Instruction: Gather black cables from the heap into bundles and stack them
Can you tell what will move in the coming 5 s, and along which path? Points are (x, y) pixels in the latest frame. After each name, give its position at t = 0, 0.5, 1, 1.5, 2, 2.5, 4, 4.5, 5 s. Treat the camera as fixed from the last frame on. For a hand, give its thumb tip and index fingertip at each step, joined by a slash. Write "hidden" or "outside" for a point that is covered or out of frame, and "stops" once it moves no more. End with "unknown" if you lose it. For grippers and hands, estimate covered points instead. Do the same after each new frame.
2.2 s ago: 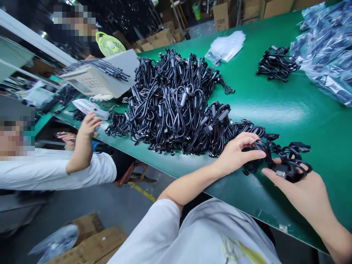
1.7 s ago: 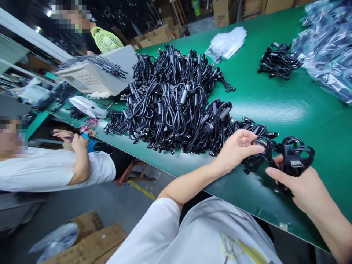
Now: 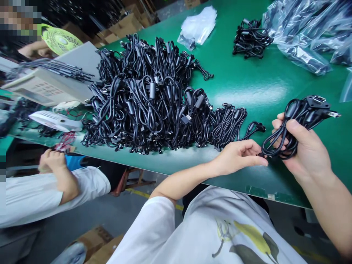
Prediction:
bundle of black cables: (296, 125) (301, 124) (308, 124) (304, 126) (309, 135) (310, 133) (269, 133) (253, 136) (254, 137)
left hand: (273, 168)/(258, 158) (272, 168)/(258, 156) (273, 167)/(263, 155) (277, 172)/(266, 155) (275, 171)/(264, 158) (277, 171)/(264, 158) (260, 150)/(250, 128) (260, 148)/(247, 132) (247, 145)/(248, 131)
right hand: (285, 122)/(280, 116) (290, 122)/(282, 115) (297, 126)/(294, 116) (292, 128)/(290, 120) (285, 139)/(290, 129) (284, 133)/(290, 127) (259, 141)/(263, 135) (257, 144)/(260, 132) (261, 142)/(260, 132)

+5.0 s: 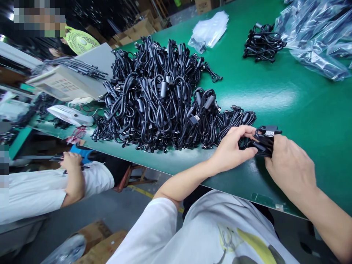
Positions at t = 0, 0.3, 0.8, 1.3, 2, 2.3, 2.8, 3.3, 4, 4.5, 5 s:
bundle of black cables: (264, 142) (261, 143) (261, 144) (262, 144) (265, 85) (252, 52) (257, 57) stops
coiled black cable: (212, 73) (212, 73) (212, 73) (212, 73) (212, 73) (212, 73) (209, 70) (261, 103) (266, 140) (266, 144) (269, 148)
left hand: (256, 150)/(257, 135) (263, 145)/(257, 132) (260, 140)/(250, 144) (261, 139)/(244, 149) (259, 143)/(265, 138) (260, 144)/(267, 141) (262, 146)/(271, 145) (246, 126)/(247, 119) (261, 136)/(250, 127) (259, 135)/(250, 127) (261, 138)/(252, 129)
right hand: (271, 148)/(270, 138) (269, 150)/(268, 138) (268, 152)/(267, 139) (265, 154)/(264, 141) (255, 97)/(266, 90) (243, 65)/(253, 56) (209, 75)/(213, 67) (258, 111)/(253, 109) (264, 154)/(261, 149) (268, 148)/(257, 156) (269, 146)/(258, 156)

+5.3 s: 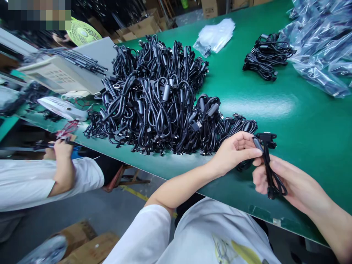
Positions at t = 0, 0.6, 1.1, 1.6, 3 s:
coiled black cable: (269, 165) (307, 145) (320, 152) (323, 162) (309, 179)
left hand: (265, 154)/(254, 142) (279, 179)/(273, 166) (284, 186)/(276, 178) (281, 184)/(277, 179) (277, 179)/(273, 172)
right hand: (269, 161)/(256, 165) (307, 146)/(299, 145) (323, 158)/(311, 158) (324, 171)/(311, 172) (293, 183)/(287, 183)

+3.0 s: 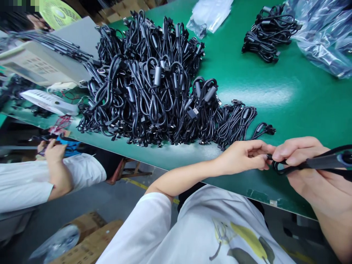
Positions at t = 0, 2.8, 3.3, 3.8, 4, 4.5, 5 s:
coiled black cable: (311, 161) (266, 173) (262, 178) (258, 182) (260, 187) (257, 182) (273, 164)
left hand: (277, 163)/(273, 157) (270, 139)/(268, 153) unknown
right hand: (294, 166)/(289, 166) (268, 155)/(262, 148) unknown

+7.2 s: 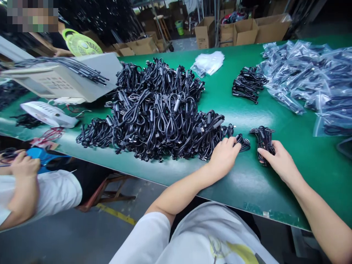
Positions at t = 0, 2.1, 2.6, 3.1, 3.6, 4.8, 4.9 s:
bundle of black cables: (264, 144) (266, 157) (264, 156) (260, 156) (253, 156) (248, 158) (248, 157)
left hand: (235, 150)/(240, 146) (248, 146)/(246, 146) (251, 149)/(241, 148) (258, 163)/(252, 154) (255, 155)/(246, 154) (258, 162)/(250, 149) (256, 161)/(253, 150)
right hand: (260, 150)/(264, 145) (254, 163)/(261, 162) (254, 164)/(261, 162) (250, 161)/(253, 158) (247, 160)/(251, 153) (252, 163)/(253, 156) (256, 162)/(255, 155)

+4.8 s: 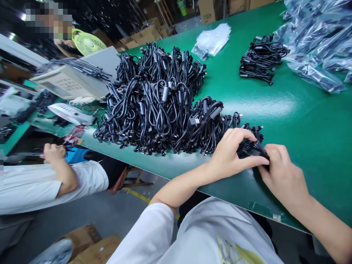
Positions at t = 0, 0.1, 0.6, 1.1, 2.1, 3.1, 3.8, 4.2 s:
bundle of black cables: (256, 153) (256, 152) (265, 157) (264, 158) (304, 145) (316, 142) (308, 153) (299, 155)
left hand: (266, 161)/(257, 143) (264, 160)/(261, 145) (258, 155)/(256, 154) (260, 162)/(258, 155) (279, 186)/(270, 160) (274, 170)/(269, 170) (276, 171)/(272, 174) (273, 171)/(254, 160)
right hand: (261, 159)/(263, 150) (266, 159)/(265, 149) (274, 160)/(268, 155) (272, 157)/(268, 155) (278, 152)/(285, 145) (291, 153)/(292, 141) (282, 158)/(290, 145) (281, 156)/(297, 143)

